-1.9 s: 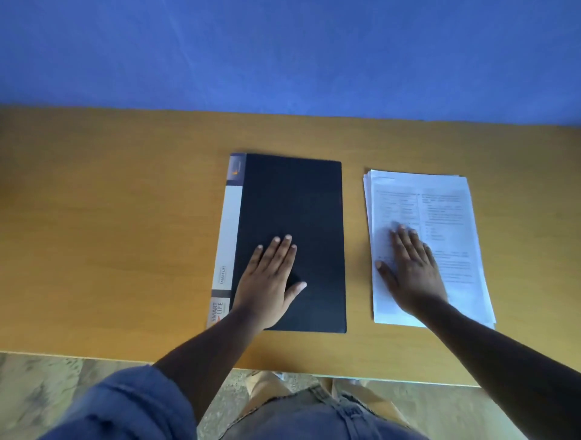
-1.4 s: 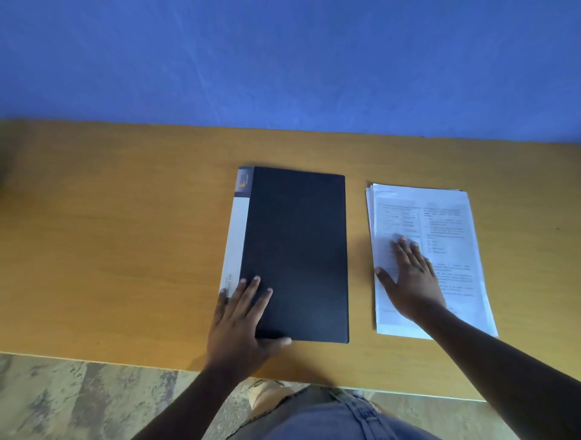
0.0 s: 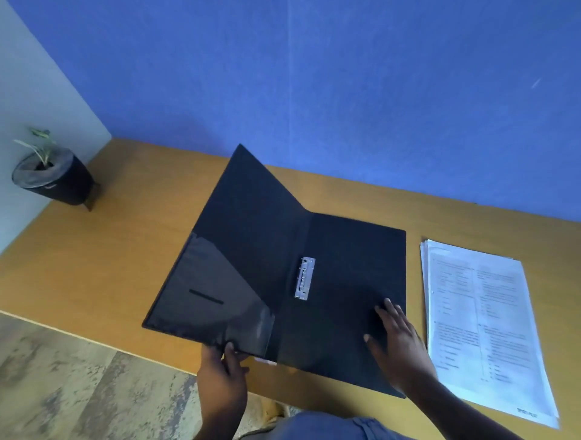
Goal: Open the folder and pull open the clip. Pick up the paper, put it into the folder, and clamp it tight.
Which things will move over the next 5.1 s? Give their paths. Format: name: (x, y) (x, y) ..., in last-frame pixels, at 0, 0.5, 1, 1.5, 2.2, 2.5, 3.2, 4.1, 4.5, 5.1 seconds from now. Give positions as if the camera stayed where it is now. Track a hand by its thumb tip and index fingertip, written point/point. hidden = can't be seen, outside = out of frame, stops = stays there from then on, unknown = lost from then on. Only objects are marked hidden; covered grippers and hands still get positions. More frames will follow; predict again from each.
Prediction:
left hand: (227, 344)/(223, 330) (273, 358)/(268, 364) (294, 296)/(287, 290) (294, 299)/(284, 289) (305, 282)/(291, 276) (303, 251)/(307, 255) (304, 250)/(300, 246) (469, 332)/(443, 308) (460, 368)/(452, 326) (468, 371)/(452, 328)
right hand: (366, 332)/(377, 302) (344, 352)/(380, 310) (342, 359)/(375, 310) (342, 362)/(372, 310) (341, 360)/(371, 308) (340, 359)/(370, 307) (344, 360)/(376, 309) (536, 346)/(559, 347) (531, 354)/(543, 367) (532, 340)/(526, 339)

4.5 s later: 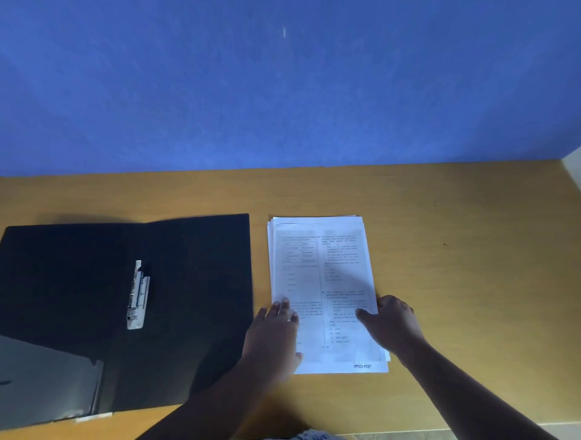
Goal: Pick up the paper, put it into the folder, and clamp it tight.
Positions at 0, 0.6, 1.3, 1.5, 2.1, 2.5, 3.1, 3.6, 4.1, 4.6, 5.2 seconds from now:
stack of printed white paper: (323, 289) (325, 287) (282, 286) (239, 301) (151, 269) (111, 294) (127, 296) (143, 286) (210, 305) (197, 291) (181, 292)
left hand: (300, 344)/(297, 303) (307, 345)/(297, 304) (237, 297)/(244, 292) (195, 307)/(201, 299) (101, 293)/(93, 268) (4, 272)/(32, 259) outside/(61, 250) (80, 257)/(91, 244) (111, 321)/(108, 295) (112, 320)/(111, 296) (157, 339)/(160, 320)
right hand: (360, 310)/(373, 319) (359, 297)/(355, 297) (328, 295)/(320, 289) (282, 309)/(274, 303) (183, 286)/(184, 270) (166, 290)/(171, 259) (178, 296)/(193, 260) (207, 283)/(198, 270) (242, 290)/(236, 288) (227, 280)/(225, 271) (233, 269)/(255, 250)

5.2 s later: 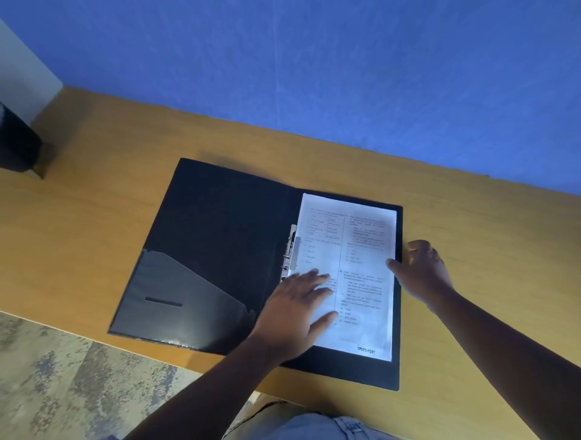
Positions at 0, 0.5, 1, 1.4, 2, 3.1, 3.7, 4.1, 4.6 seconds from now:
left hand: (334, 313)/(329, 293) (364, 360)/(379, 338) (380, 351)/(390, 324) (293, 362)/(313, 318) (280, 348)/(291, 307) (387, 351)/(387, 336) (306, 229)/(308, 222) (286, 220)/(294, 221) (277, 255)/(280, 256)
right hand: (388, 261)/(408, 247) (395, 218)/(385, 200) (384, 220)/(372, 198) (341, 207)/(323, 190) (334, 211)/(316, 190) (400, 222)/(397, 203) (394, 255)/(391, 241) (396, 263)/(391, 252) (394, 262)/(392, 253)

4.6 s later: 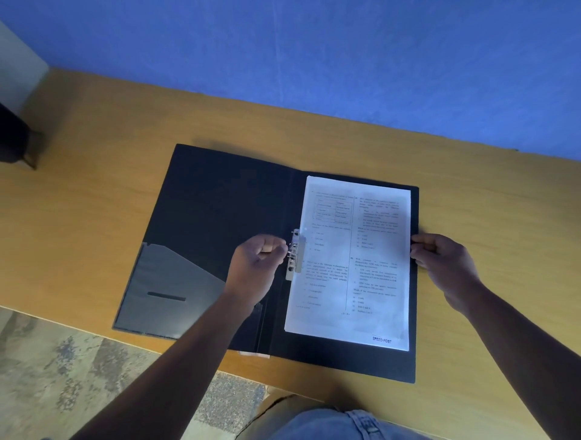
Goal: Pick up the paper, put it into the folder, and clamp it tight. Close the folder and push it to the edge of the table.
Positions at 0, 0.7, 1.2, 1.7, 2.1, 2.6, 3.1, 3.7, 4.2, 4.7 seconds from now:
black clip folder: (279, 259) (279, 259) (279, 259) (279, 259) (281, 262) (295, 276) (354, 276) (345, 269) (348, 267) (293, 213)
left hand: (283, 245)/(287, 246) (293, 269)/(266, 279) (291, 269)/(265, 282) (226, 249)/(215, 249) (135, 253)/(130, 240) (282, 259)/(275, 236) (453, 334)/(420, 280) (315, 279)/(285, 264) (322, 259)/(321, 260) (233, 205)/(227, 195)
right hand: (411, 249)/(409, 238) (411, 249)/(409, 240) (411, 250)/(408, 239) (420, 250)/(415, 240) (405, 290)/(398, 283) (395, 301)/(392, 283) (429, 310)/(418, 294) (413, 319)/(421, 287) (408, 297)/(415, 284) (362, 214)/(355, 216)

